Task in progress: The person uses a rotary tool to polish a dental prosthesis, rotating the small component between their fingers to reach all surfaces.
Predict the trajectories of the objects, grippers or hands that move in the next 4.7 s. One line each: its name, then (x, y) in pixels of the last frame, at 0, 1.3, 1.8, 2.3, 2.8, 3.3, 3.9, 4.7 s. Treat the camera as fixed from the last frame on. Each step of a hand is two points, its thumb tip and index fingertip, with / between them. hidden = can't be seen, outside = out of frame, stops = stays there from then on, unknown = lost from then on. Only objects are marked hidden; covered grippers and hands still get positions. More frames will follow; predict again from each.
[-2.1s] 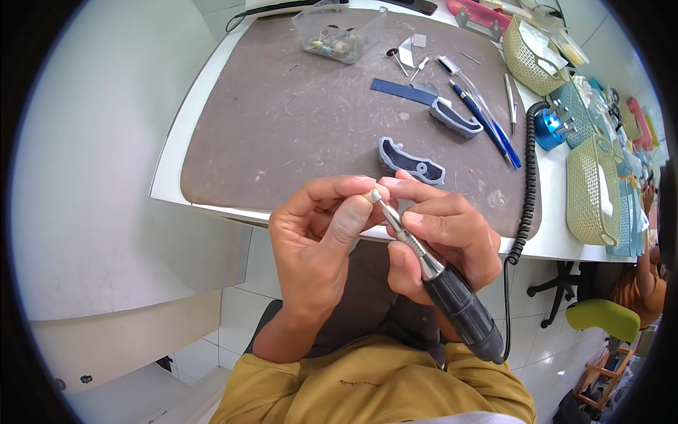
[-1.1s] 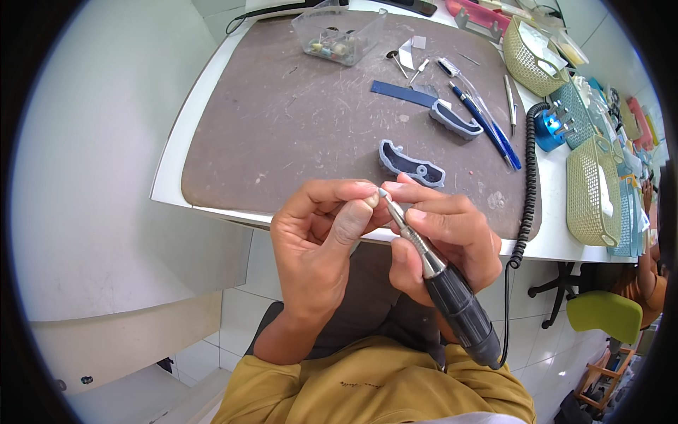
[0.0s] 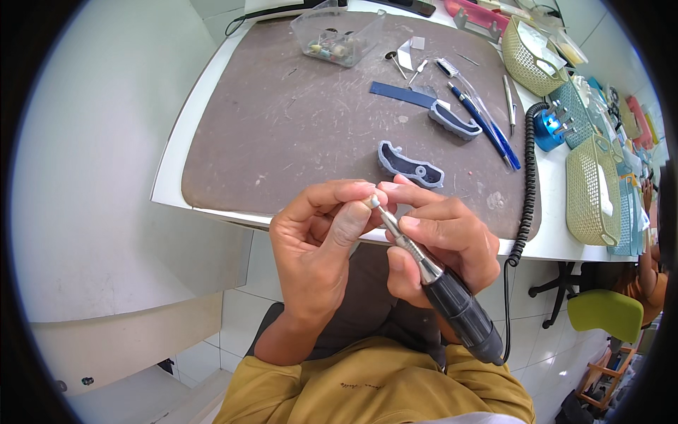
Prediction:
left hand: (358, 206)/(363, 190) (357, 206)/(355, 202) (357, 208)/(354, 205) unknown

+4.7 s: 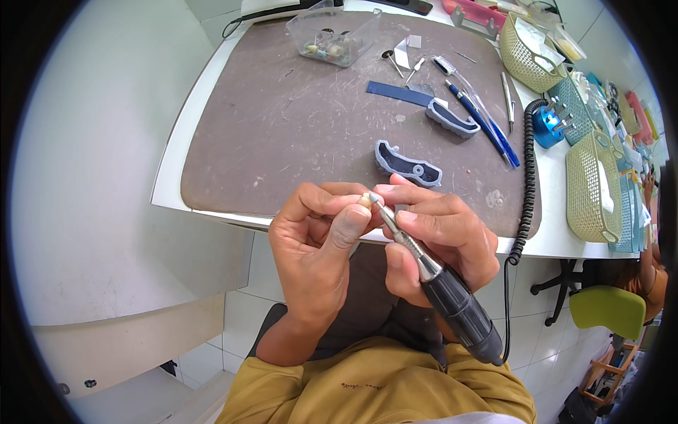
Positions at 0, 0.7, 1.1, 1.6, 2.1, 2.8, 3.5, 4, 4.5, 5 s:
right hand: (387, 242)/(405, 212) (386, 236)/(402, 211) (389, 236)/(402, 210) (378, 231)/(404, 203) (375, 233)/(398, 208) (375, 234)/(399, 210) (384, 238)/(398, 211) (388, 236)/(405, 207) (378, 241)/(397, 212) (376, 234)/(398, 207)

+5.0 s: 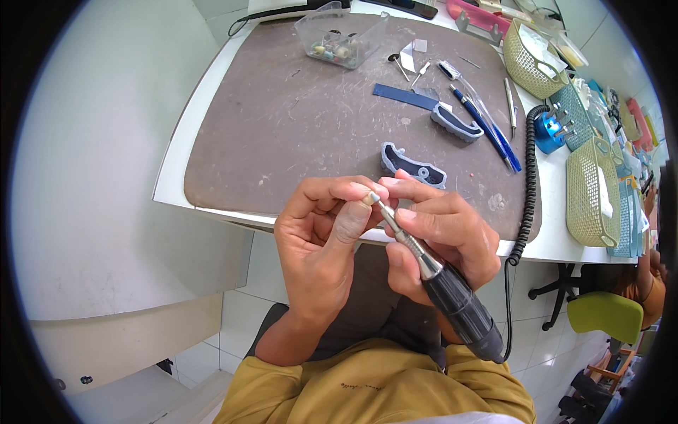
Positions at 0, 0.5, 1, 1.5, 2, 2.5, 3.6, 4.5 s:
black and silver rotary handpiece: (442, 283) (448, 280) (455, 279) (452, 278) (449, 281) (445, 284) stops

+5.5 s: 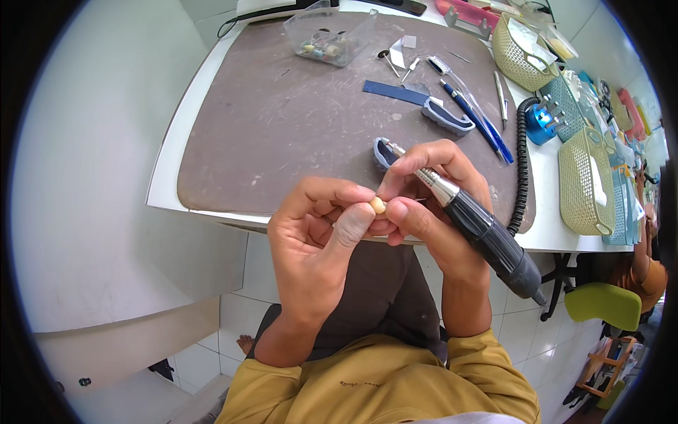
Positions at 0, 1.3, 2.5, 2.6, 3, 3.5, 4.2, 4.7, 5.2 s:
black and silver rotary handpiece: (465, 214) (456, 225) (451, 282) (451, 278) (501, 250) (549, 121) (481, 74) stops
small ivory dental crown: (377, 206) (374, 202) (377, 201) (376, 202) (375, 201) (366, 191) (345, 182) (405, 153) (423, 145)
left hand: (363, 205)/(361, 190) (373, 212)/(369, 189) (373, 209)/(373, 191) (373, 209)/(373, 190) (371, 207)/(372, 190) (361, 197)/(360, 182) (342, 187)/(329, 158) (405, 149)/(382, 109) (386, 171)/(411, 127)
right hand: (392, 199)/(395, 160) (392, 203)/(398, 161) (389, 241)/(418, 218) (389, 241)/(420, 217) (456, 220)/(471, 205) (533, 115)/(526, 113) (440, 91)/(437, 73) (434, 163)/(422, 147) (437, 148)/(430, 138)

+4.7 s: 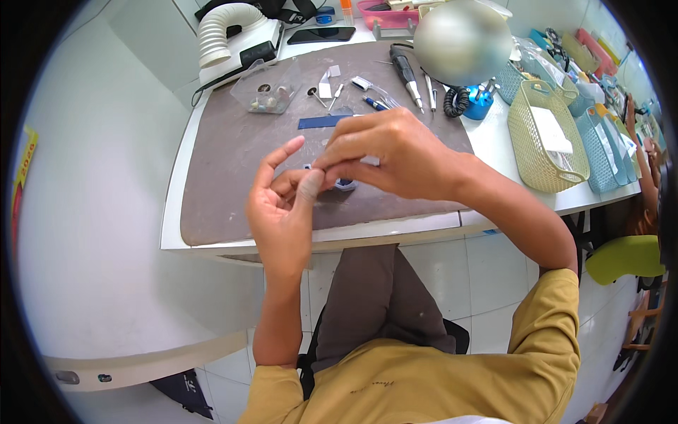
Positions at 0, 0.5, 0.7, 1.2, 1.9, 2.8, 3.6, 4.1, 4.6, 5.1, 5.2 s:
small ivory dental crown: (319, 172) (344, 160) (352, 156) stops
left hand: (318, 169)/(300, 143) (318, 189)/(326, 149) (271, 209)/(256, 186) (341, 301)/(339, 295) (322, 342)/(321, 329) (291, 348)/(270, 324) (296, 376)/(282, 361) (295, 371)/(282, 358) (282, 354)/(272, 341) (272, 338)/(265, 327) (273, 336)/(267, 325)
right hand: (340, 172)/(328, 164) (363, 157)/(356, 151) (362, 152)/(353, 143) (430, 302)/(432, 291) (456, 328)/(457, 318) (466, 357)/(468, 354) (478, 343)/(479, 345) (483, 332)/(484, 339) (485, 338)/(488, 345) (484, 349)/(487, 353) (486, 351)/(488, 356)

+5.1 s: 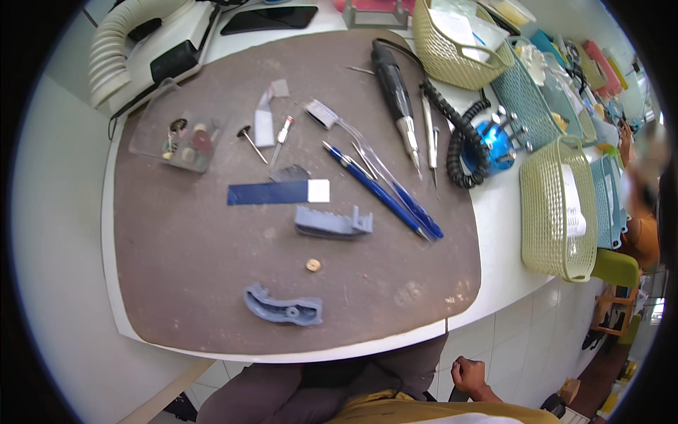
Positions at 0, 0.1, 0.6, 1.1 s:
left hand: (249, 371)/(239, 360) (249, 368)/(240, 358) (247, 355)/(242, 343) (308, 343)/(297, 322)
right hand: (455, 365)/(458, 368) (457, 366)/(459, 370) (480, 306)/(488, 284) (512, 254)/(502, 236)

